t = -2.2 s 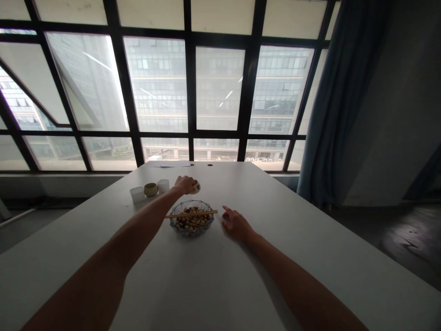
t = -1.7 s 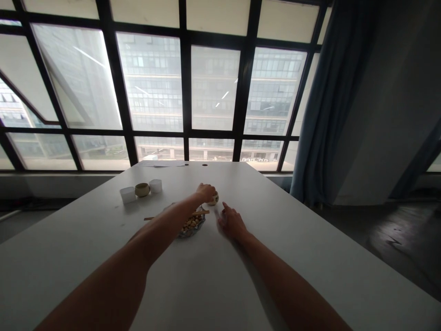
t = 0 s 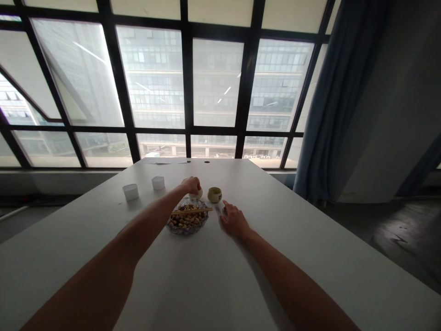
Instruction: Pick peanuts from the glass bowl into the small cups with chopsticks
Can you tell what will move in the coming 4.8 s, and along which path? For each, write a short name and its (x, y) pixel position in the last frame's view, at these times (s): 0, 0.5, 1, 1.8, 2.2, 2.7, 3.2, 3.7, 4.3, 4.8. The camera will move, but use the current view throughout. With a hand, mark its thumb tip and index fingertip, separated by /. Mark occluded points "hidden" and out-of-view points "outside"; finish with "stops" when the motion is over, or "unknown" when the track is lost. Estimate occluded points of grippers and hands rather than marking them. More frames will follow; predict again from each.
clear plastic cup: (158, 183) (158, 183) (160, 182) (185, 191) stops
clear plastic cup: (130, 192) (130, 192) (130, 192) (130, 192) (149, 192) (171, 191) (172, 196) (170, 200) (175, 200) hidden
glass bowl of peanuts: (187, 219) (187, 219) (187, 219) (187, 219) (187, 219) (187, 219) (185, 217) (191, 212) (199, 206) (200, 203)
left hand: (196, 195)/(199, 190) (197, 190)/(198, 188) (163, 184)/(161, 180) (182, 184)/(182, 182) (147, 193)/(143, 191) (175, 196)/(176, 186) (184, 195)/(183, 195) (184, 193)/(183, 194) (186, 190)/(185, 191) (178, 188)/(179, 188)
right hand: (222, 216)/(223, 201) (222, 216)/(224, 200) (222, 216)/(224, 201) (222, 216)/(223, 201) (222, 215)/(223, 201) (223, 215)/(223, 200) (190, 235)/(190, 226) (201, 220)/(204, 219) (211, 212)/(210, 209) (211, 213)/(210, 205)

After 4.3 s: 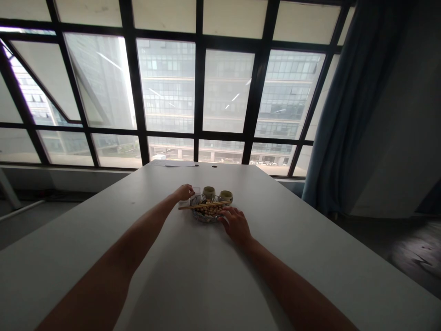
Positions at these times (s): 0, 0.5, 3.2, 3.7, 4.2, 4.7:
pair of wooden chopsticks: (205, 204) (205, 204) (205, 204) (202, 208) (205, 202) (224, 197)
left hand: (194, 193)/(194, 194) (187, 191)/(188, 191) (183, 197)/(183, 198) (183, 205)/(182, 203) (186, 203)/(186, 208) (187, 202)/(185, 202)
right hand: (220, 217)/(219, 214) (220, 217)/(219, 210) (212, 193)/(211, 194) (221, 210)/(224, 211) (228, 196)/(229, 203) (223, 190)/(225, 201)

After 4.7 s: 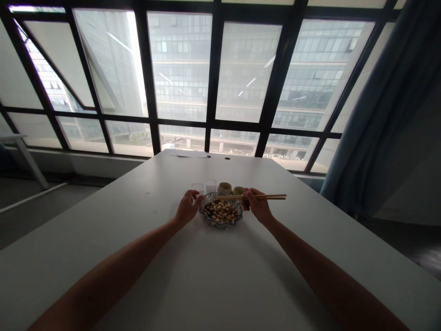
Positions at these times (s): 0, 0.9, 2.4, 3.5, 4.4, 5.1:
pair of wooden chopsticks: (249, 197) (254, 199) (259, 199) (272, 192) (253, 201) (250, 201)
left hand: (202, 196)/(200, 195) (203, 200)/(203, 202) (203, 199)/(204, 203) (203, 199)/(204, 203) (203, 199)/(204, 203) (198, 189)/(191, 184)
right hand: (244, 188)/(244, 199) (243, 197)/(247, 205) (247, 194)/(251, 203) (261, 183)/(262, 192) (240, 194)/(241, 205) (242, 194)/(242, 203)

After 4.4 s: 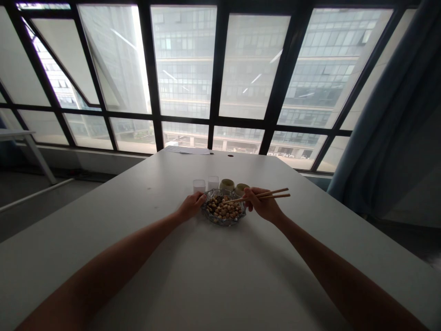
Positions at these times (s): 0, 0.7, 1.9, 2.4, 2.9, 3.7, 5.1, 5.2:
pair of wooden chopsticks: (257, 197) (254, 197) (256, 197) (255, 198) (262, 194) (263, 180) (255, 183) (255, 183)
left hand: (205, 195)/(206, 199) (199, 185)/(192, 180) (203, 192)/(195, 179) stops
right hand: (243, 190)/(244, 201) (245, 190)/(244, 199) (250, 187)/(247, 196) (247, 190)/(245, 198) (257, 184)/(252, 191) (253, 171)/(249, 182) (248, 174)/(245, 183) (249, 173)/(246, 183)

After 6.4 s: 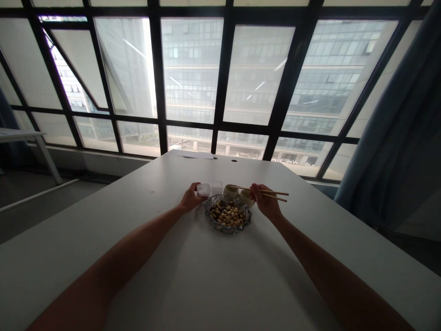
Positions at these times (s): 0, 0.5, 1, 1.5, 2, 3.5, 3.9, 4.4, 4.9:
pair of wooden chopsticks: (259, 192) (253, 196) (253, 196) (253, 197) (249, 201) (251, 201) (251, 200) (252, 198) (260, 190)
right hand: (252, 184)/(251, 192) (241, 191)/(243, 201) (243, 189)/(245, 200) (243, 190)/(244, 200) (234, 195)/(238, 207) (243, 189)/(244, 203) (239, 194)/(241, 205) (243, 189)/(244, 201) (257, 176)/(253, 189)

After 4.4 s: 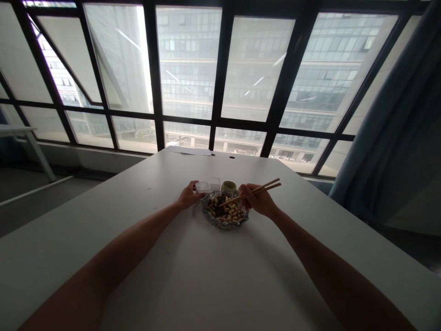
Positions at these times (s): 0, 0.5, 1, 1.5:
pair of wooden chopsticks: (249, 194) (258, 186) (259, 189) (222, 189)
right hand: (241, 185)/(241, 197) (255, 172)/(251, 185) (250, 180)/(247, 191) (212, 183)/(217, 193)

